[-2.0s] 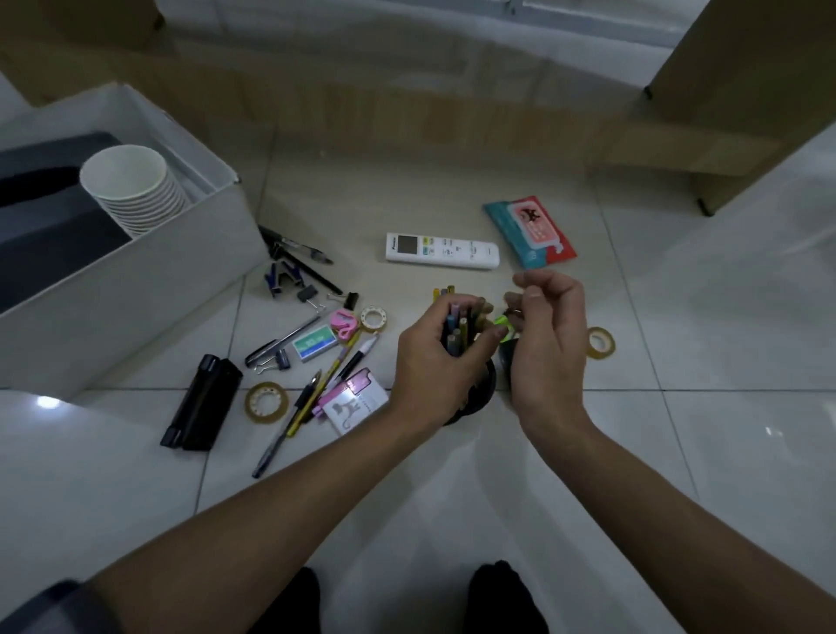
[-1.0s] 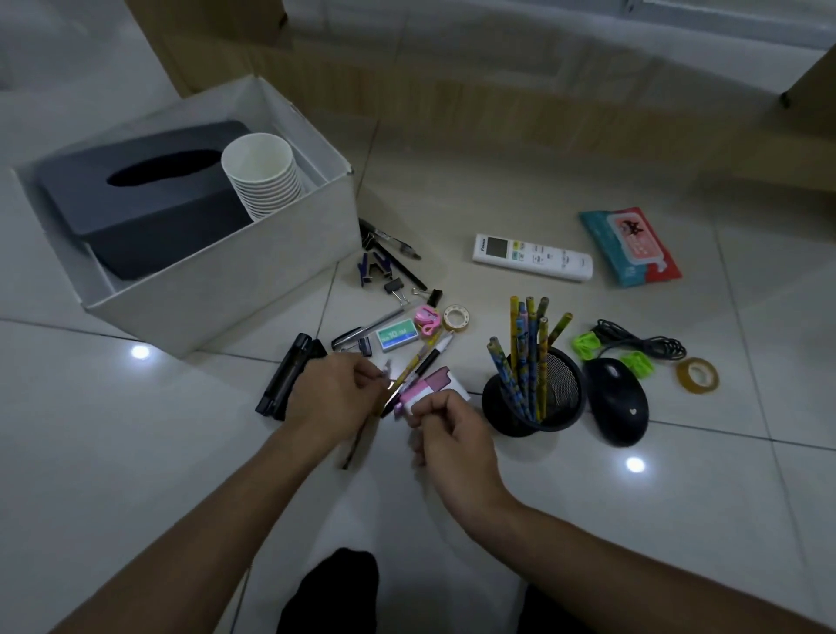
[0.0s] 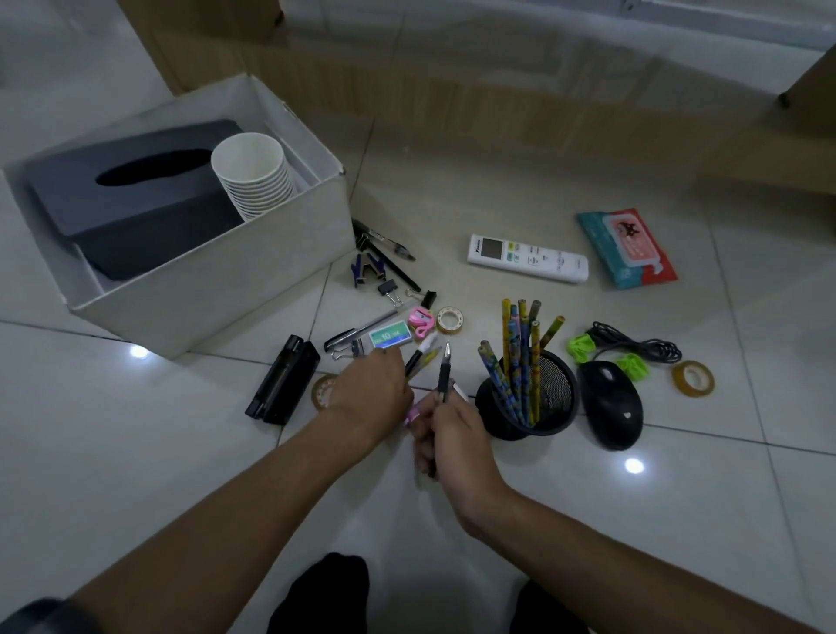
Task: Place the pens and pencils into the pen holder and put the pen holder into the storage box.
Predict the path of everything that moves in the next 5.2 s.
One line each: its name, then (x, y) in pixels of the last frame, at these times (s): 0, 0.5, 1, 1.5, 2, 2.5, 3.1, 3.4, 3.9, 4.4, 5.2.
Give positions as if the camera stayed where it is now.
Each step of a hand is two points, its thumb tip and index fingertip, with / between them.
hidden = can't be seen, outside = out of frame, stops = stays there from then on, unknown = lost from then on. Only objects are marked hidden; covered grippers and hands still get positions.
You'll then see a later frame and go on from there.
black mesh pen holder: (532, 396) (532, 396) (532, 396) (532, 396) (532, 396) (532, 396) (532, 396) (532, 396) (532, 396) (524, 400) (511, 406)
black gel pen: (440, 403) (436, 371) (430, 393) (430, 394) (419, 396) (438, 380) (436, 373) (423, 367) (409, 394) (573, 397) hidden
yellow pencil and black-and-white pen: (415, 362) (420, 424) (437, 420) (434, 409) (425, 396) (443, 385) (441, 377) (425, 377) (414, 412) (578, 408) (591, 350)
clear pen with black cap: (363, 328) (363, 328) (368, 333) (373, 338) (413, 407) (441, 385) (439, 378) (430, 364) (412, 382) (571, 379) hidden
pair of dark pens: (387, 252) (387, 252) (387, 252) (387, 252) (387, 252) (409, 226) (425, 204) (393, 331) (394, 387) (556, 387) hidden
left hand: (403, 377)/(394, 365) (416, 404)/(426, 410) (386, 321)/(378, 316) (377, 319)/(382, 324) (378, 254)/(391, 247) (431, 243)/(436, 236) (438, 200)/(442, 190) (413, 298)/(431, 308) (398, 326)/(410, 348) (448, 250)/(465, 241) (541, 450)/(520, 361)
right hand: (436, 410)/(414, 418) (412, 353)/(393, 376) (414, 353)/(420, 386) (408, 342)/(413, 375) (417, 335)/(417, 371) (413, 336)/(428, 363) (425, 326)/(434, 354) (424, 305)/(405, 337) (380, 366)/(386, 386) (526, 372)/(522, 384) (551, 328)/(582, 312)

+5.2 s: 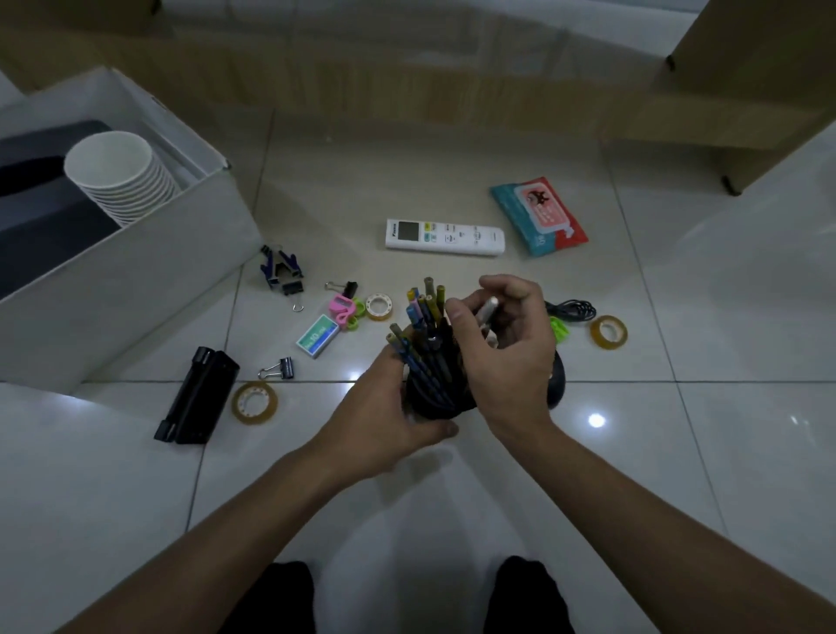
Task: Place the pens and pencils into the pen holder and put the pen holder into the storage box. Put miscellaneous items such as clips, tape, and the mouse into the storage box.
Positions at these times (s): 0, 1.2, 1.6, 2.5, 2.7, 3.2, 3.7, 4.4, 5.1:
black mesh pen holder: (438, 386) (335, 271) outside (51, 223) (52, 219) (63, 224) (71, 235) (61, 233) (61, 233)
bunch of blue and yellow pencils: (425, 333) (304, 208) outside outside outside (5, 187) (27, 211) stops
yellow pencil and black-and-white pen: (483, 320) (387, 227) outside (77, 195) (82, 184) (92, 185) (107, 212) stops
left hand: (462, 425)/(435, 340) (358, 302)/(322, 230) outside (90, 225)/(38, 176) (78, 235)/(20, 178) (64, 261)/(38, 256) (62, 287)/(73, 274) (26, 288)/(47, 258) (225, 380)/(235, 363)
right hand: (455, 304)/(482, 284) (347, 240)/(345, 187) (135, 266)/(114, 222) (143, 268)/(106, 226) (141, 266)/(106, 224) (150, 268)/(111, 225) (152, 270)/(111, 227) (174, 253)/(117, 212) (276, 378)/(261, 360)

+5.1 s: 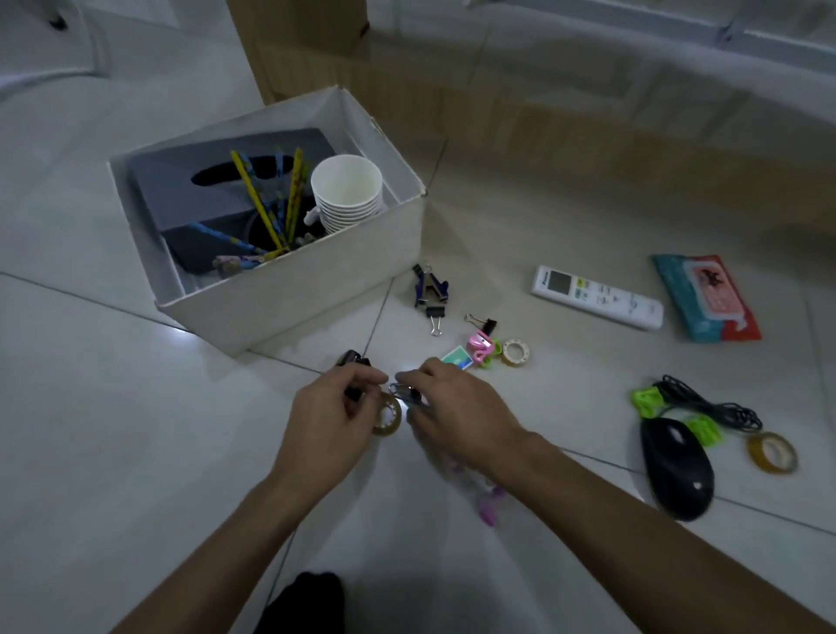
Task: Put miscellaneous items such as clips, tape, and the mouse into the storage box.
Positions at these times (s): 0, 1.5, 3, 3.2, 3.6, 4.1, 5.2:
black binder clip: (408, 393) (407, 372) (283, 229) (253, 174) hidden hidden hidden
black binder clip: (435, 315) (414, 377) hidden hidden hidden hidden hidden
pink and white crank pencil sharpener: (481, 490) (481, 490) (481, 490) (481, 490) (481, 490) (481, 490) (493, 429)
left hand: (374, 392)/(388, 380) (399, 346)/(431, 341) (304, 211)/(319, 209) (275, 175)/(279, 197) (243, 154)/(261, 168) (417, 361)/(430, 361) (511, 465)/(490, 413)
right hand: (411, 400)/(400, 378) (483, 324)/(480, 310) (381, 241)/(368, 194) (369, 247)/(359, 189) (371, 259)/(352, 207) (504, 342)/(484, 338) (494, 463)/(510, 411)

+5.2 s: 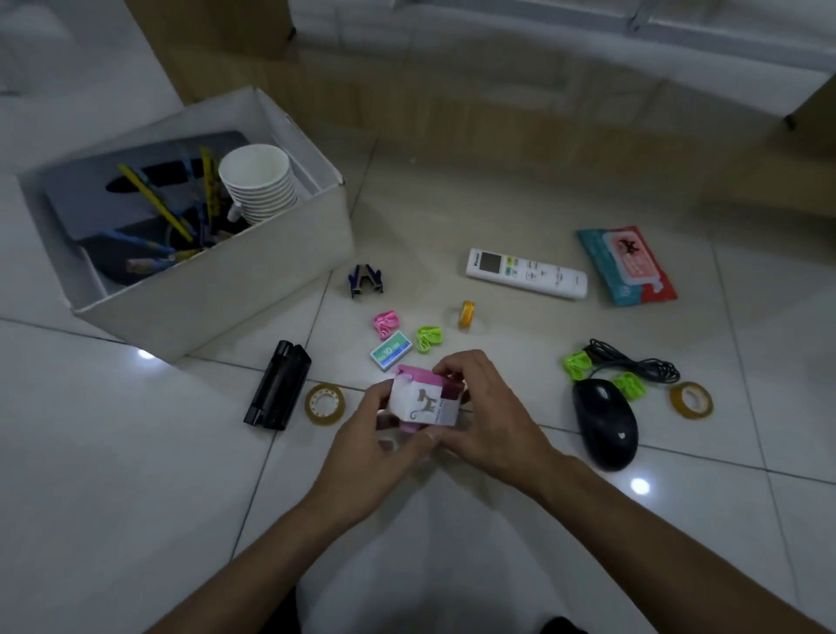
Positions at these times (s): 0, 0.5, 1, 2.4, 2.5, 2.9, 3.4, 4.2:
pink and white crank pencil sharpener: (425, 399) (215, 246) (230, 77) (257, 127) (263, 133) stops
left hand: (435, 427)/(414, 382) (232, 274)/(191, 221) (223, 89)/(219, 52) (250, 105)/(232, 95) (229, 31)/(226, 39) (373, 315)/(385, 309) (371, 389)/(390, 368) (349, 344)/(354, 333)
right hand: (419, 427)/(432, 377) (348, 281)/(317, 239) (306, 233)/(282, 195) (311, 232)/(289, 193) (318, 233)/(294, 187) (372, 340)/(354, 322) (414, 344)/(398, 312) (372, 329)/(380, 302)

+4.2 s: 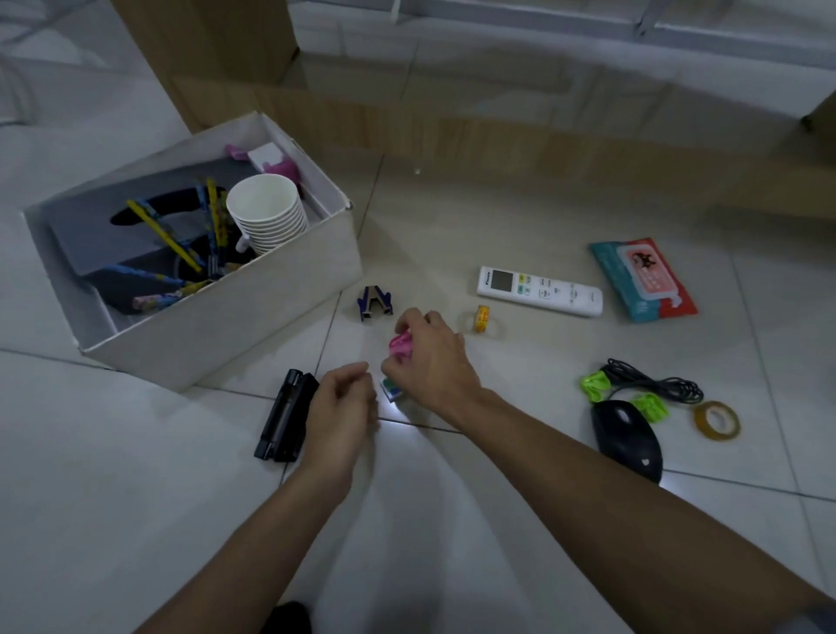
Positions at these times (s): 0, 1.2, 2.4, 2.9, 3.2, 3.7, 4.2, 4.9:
small pink sharpener: (401, 345) hidden hidden hidden (360, 281) (291, 148) hidden hidden
small green sharpener: hidden (512, 418) (546, 419) (450, 357) (371, 266) (309, 114) (261, 148) hidden
small green sharpener: (596, 386) (551, 393) (539, 401) (450, 358) (382, 273) (327, 127) hidden hidden
small green sharpener: (650, 407) (650, 407) (622, 382) (455, 357) (380, 270) (320, 122) hidden hidden
left hand: (364, 376)/(369, 365) (519, 383)/(538, 397) (551, 394)/(565, 386) (451, 329)/(480, 329) (351, 238)/(401, 259) (286, 231)/(298, 214) (283, 248)/(300, 233) (308, 294)/(327, 283)
right hand: (387, 359)/(395, 331) (569, 400)/(562, 376) (630, 392)/(627, 386) (454, 373)/(434, 327) (360, 279)/(347, 240) (287, 140)/(288, 130) (264, 164)/(274, 154) (346, 192)/(333, 190)

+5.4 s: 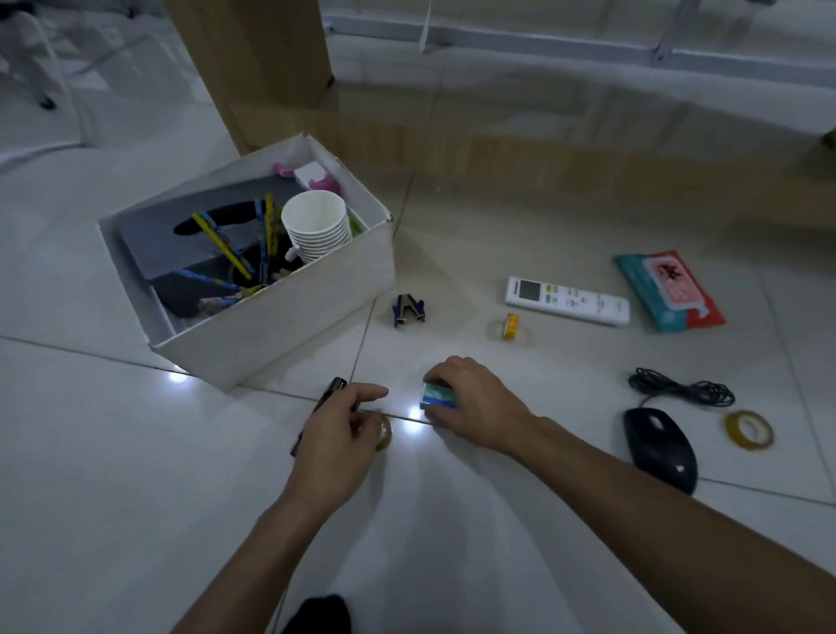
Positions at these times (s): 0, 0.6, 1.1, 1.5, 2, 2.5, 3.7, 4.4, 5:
green and blue staple box: (439, 396) (348, 428) (346, 443) (362, 414) (166, 296) (199, 326) hidden hidden hidden
brown tape roll: (379, 430) (379, 430) (409, 413) (420, 413) (412, 411) (412, 409) (412, 411) (415, 407) (473, 420)
left hand: (370, 414)/(384, 389) (352, 402)/(365, 398) (351, 430)/(353, 414) (365, 412)/(368, 379) (154, 294)/(147, 285) (196, 300)/(204, 302) (180, 303)/(195, 294) (312, 368)/(329, 357) (477, 387)/(501, 395)
right hand: (424, 408)/(425, 381) (407, 428)/(397, 400) (393, 429)/(394, 390) (398, 433)/(405, 385) (383, 429)/(388, 382) (378, 428)/(382, 375) (387, 415)/(389, 383) (403, 420)/(404, 388) (531, 340)/(551, 306)

